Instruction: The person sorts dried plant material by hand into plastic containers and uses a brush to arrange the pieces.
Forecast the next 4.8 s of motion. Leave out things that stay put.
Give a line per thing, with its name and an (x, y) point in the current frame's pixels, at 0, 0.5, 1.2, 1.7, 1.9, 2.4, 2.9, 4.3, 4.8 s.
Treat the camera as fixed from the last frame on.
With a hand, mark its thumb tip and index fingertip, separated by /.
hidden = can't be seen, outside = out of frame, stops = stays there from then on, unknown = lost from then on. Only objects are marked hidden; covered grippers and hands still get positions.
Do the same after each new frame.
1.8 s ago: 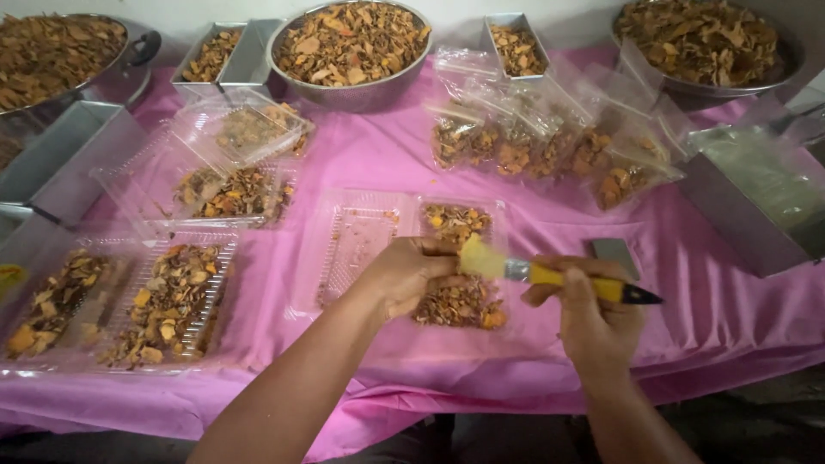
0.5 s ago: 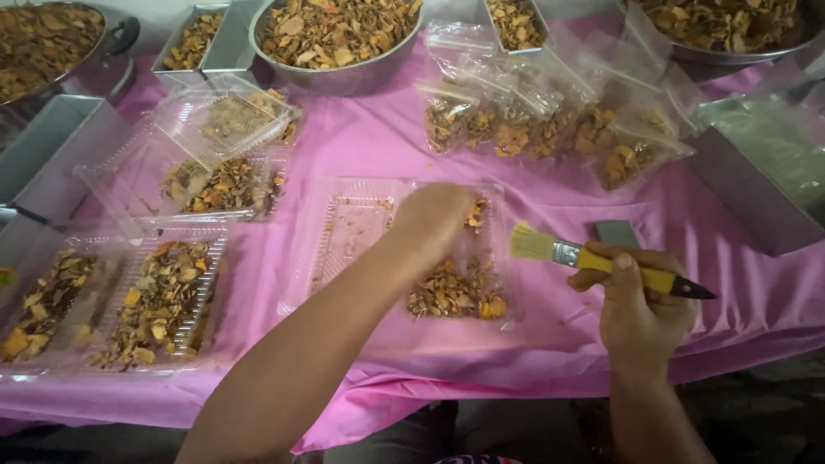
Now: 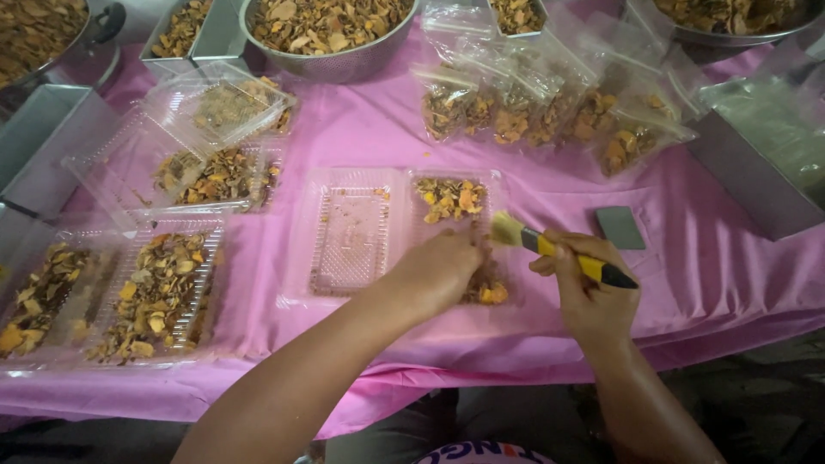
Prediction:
yellow-handled paintbrush: (565, 254) (564, 257) (565, 261) (568, 258) (572, 256) (564, 256) (560, 241) (573, 239) (597, 252)
pinch of dried plant pieces: hidden hidden hidden (456, 251) (449, 243) (443, 233) (446, 229) (446, 209) (433, 164)
left hand: (472, 273)/(471, 278) (474, 282)/(477, 290) (458, 252)/(477, 244) (473, 247)/(461, 253) (442, 255)/(451, 258) (453, 256)/(459, 243) (458, 251)/(462, 242) (446, 209)/(446, 193) (448, 175)/(451, 161)
right hand: (561, 248)/(561, 247) (563, 251)/(558, 250) (560, 258)/(555, 244) (567, 254)/(558, 241) (580, 249)/(565, 235) (574, 247)/(554, 240) (573, 230)/(553, 226) (604, 235)/(591, 239) (614, 242)/(602, 246)

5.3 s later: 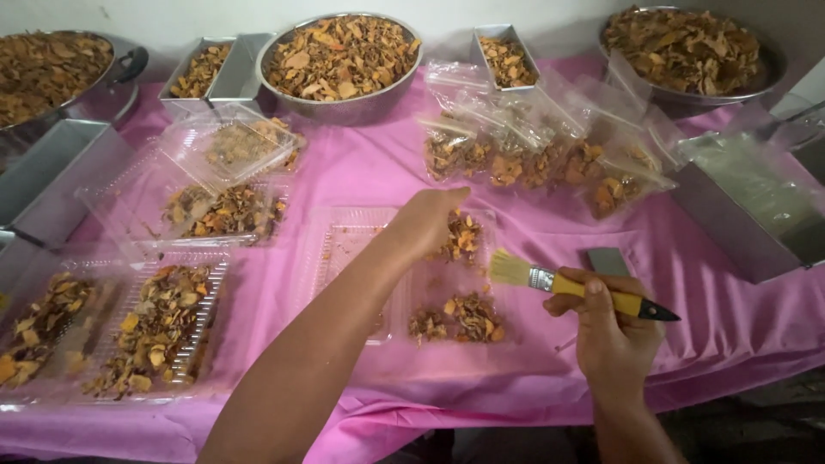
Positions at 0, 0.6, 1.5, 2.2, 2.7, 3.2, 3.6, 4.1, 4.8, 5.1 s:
yellow-handled paintbrush: (580, 289) (579, 285) (542, 256) (539, 263) (558, 274) (560, 297) (549, 299) (543, 282) (543, 285) (534, 285)
pinch of dried plant pieces: hidden hidden hidden (476, 293) (463, 293) (440, 282) (441, 265) (447, 265) (439, 272) (426, 266)
left hand: (467, 196)/(477, 191) (456, 208)/(475, 209) (471, 318)/(475, 312) (474, 341)/(474, 330) (462, 310)/(466, 306) (451, 291)/(456, 275) (445, 265)/(444, 250) (449, 263)/(450, 248) (447, 272)/(454, 257) (436, 273)/(448, 260)
right hand: (591, 286)/(582, 280) (584, 273)/(571, 266) (538, 245)/(528, 242) (526, 257)/(520, 251) (553, 263)/(542, 255) (564, 289)/(551, 288) (559, 293)/(538, 297) (559, 276)/(550, 284) (545, 280)/(528, 265) (535, 279)/(517, 279)

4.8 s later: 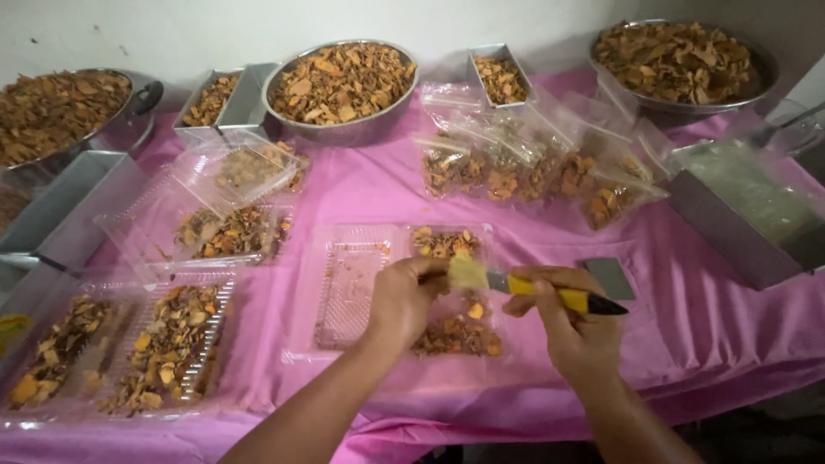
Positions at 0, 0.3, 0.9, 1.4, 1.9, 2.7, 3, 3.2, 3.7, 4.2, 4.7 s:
yellow-handled paintbrush: (536, 289) (528, 289) (592, 288) (547, 290) (515, 292) (488, 322) (552, 301) (566, 300) (565, 301) (573, 296) (576, 291)
pinch of dried plant pieces: (440, 280) (426, 275) (455, 236) hidden hidden hidden hidden hidden hidden hidden hidden
left hand: (447, 280)/(453, 266) (436, 281)/(447, 268) (443, 233)/(465, 224) (415, 386)/(457, 350) (415, 360)/(435, 341) (398, 342)/(414, 330) (428, 355)/(450, 332) (456, 345)/(482, 339) (501, 357)/(496, 354) (456, 336)/(454, 349) (438, 337)/(440, 351)
right hand: (538, 284)/(522, 270) (528, 283)/(512, 284) (598, 279)/(586, 275) (539, 290)/(531, 275) (509, 296)/(500, 284) (479, 326)/(469, 312) (547, 294)/(531, 282) (559, 294)/(547, 282) (561, 295)/(553, 283) (568, 288)/(557, 278) (571, 283)/(562, 274)

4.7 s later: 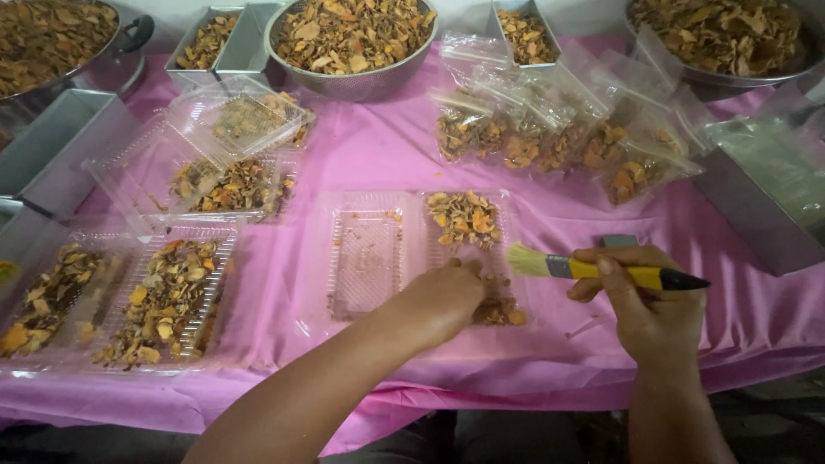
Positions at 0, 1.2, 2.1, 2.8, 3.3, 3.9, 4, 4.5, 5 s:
yellow-handled paintbrush: (606, 271) (583, 278) (598, 254) (571, 272) (618, 281) (630, 278) (620, 276) (537, 261) (574, 283)
pinch of dried plant pieces: (487, 289) (468, 240) (466, 244) (458, 243) (461, 193) hidden hidden hidden hidden
left hand: (453, 311)/(454, 325) (478, 242)/(479, 237) (470, 240)/(471, 233) (467, 242)/(471, 229) (472, 197)/(477, 193) (484, 225)/(486, 246) (499, 306)/(503, 284) (474, 374)/(492, 352) (477, 375)/(495, 351)
right hand: (601, 262)/(592, 252) (597, 268)/(587, 269) (617, 251)/(608, 250) (581, 269)/(562, 275) (629, 272)/(617, 273) (637, 271)/(618, 264) (623, 265)/(605, 262) (534, 256)/(527, 251) (569, 278)/(558, 265)

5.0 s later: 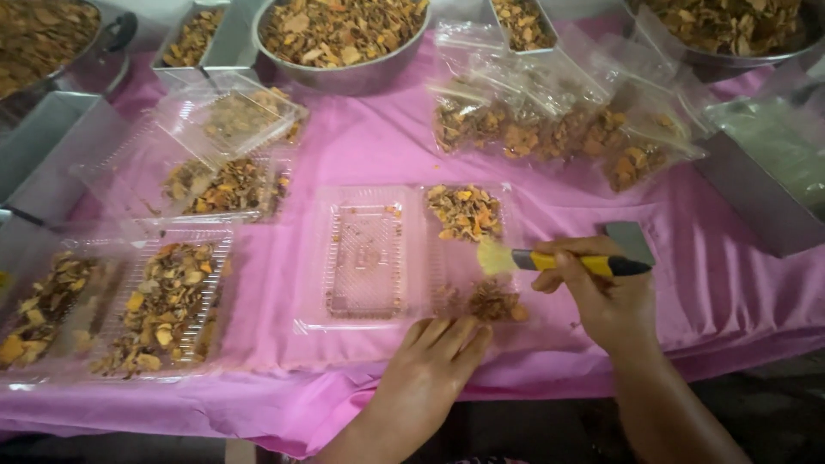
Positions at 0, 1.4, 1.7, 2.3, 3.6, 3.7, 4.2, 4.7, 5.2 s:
yellow-handled paintbrush: (565, 262) (562, 296) (549, 295) (528, 303) (587, 283) stops
pinch of dried plant pieces: hidden hidden hidden hidden (513, 306) (513, 304) (502, 300) stops
left hand: (470, 357)/(487, 331) (475, 359)/(486, 344) (478, 361)/(484, 347) (436, 350)/(449, 336) (521, 316)/(527, 328) (519, 310)/(519, 335) (508, 313)/(517, 323) (489, 305)/(509, 291) (504, 313)/(490, 331)
right hand: (560, 256)/(549, 244) (556, 296)/(543, 280) (545, 291)/(533, 276) (518, 310)/(504, 290) (584, 279)/(571, 265) (585, 278)/(569, 263) stops

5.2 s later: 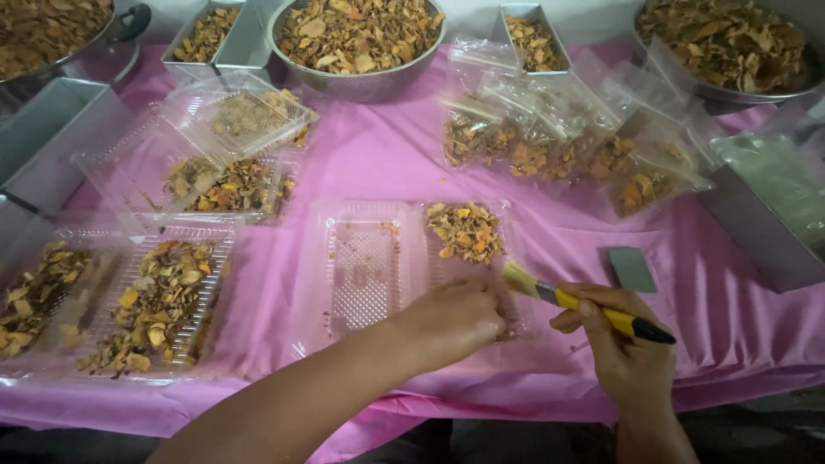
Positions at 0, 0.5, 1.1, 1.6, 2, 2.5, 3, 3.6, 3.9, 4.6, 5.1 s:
yellow-handled paintbrush: (588, 307) (585, 305) (633, 288) (606, 281) (580, 287) (627, 269) (628, 287) (625, 294) (571, 274) (568, 296) (540, 320)
pinch of dried plant pieces: (500, 325) (502, 321) (479, 269) (479, 267) (464, 274) (456, 224) (477, 211) hidden hidden hidden hidden
left hand: (505, 336)/(489, 352) (502, 324)/(485, 347) (495, 283)/(504, 269) (485, 266)/(490, 252) (482, 289)/(491, 270) (475, 232)/(472, 216) (467, 208)/(475, 211) (458, 219)/(469, 220) (469, 338)/(477, 341) (423, 369)/(461, 333) (419, 359)/(437, 329)
right hand: (583, 304)/(569, 286) (582, 302)/(571, 285) (650, 288)/(638, 278) (630, 278)/(619, 277) (603, 280)/(594, 277) (649, 264)/(644, 261) (642, 281)/(634, 278) (634, 288)/(626, 283) (576, 261)/(557, 261) (564, 288)/(549, 280) (530, 315)/(515, 306)

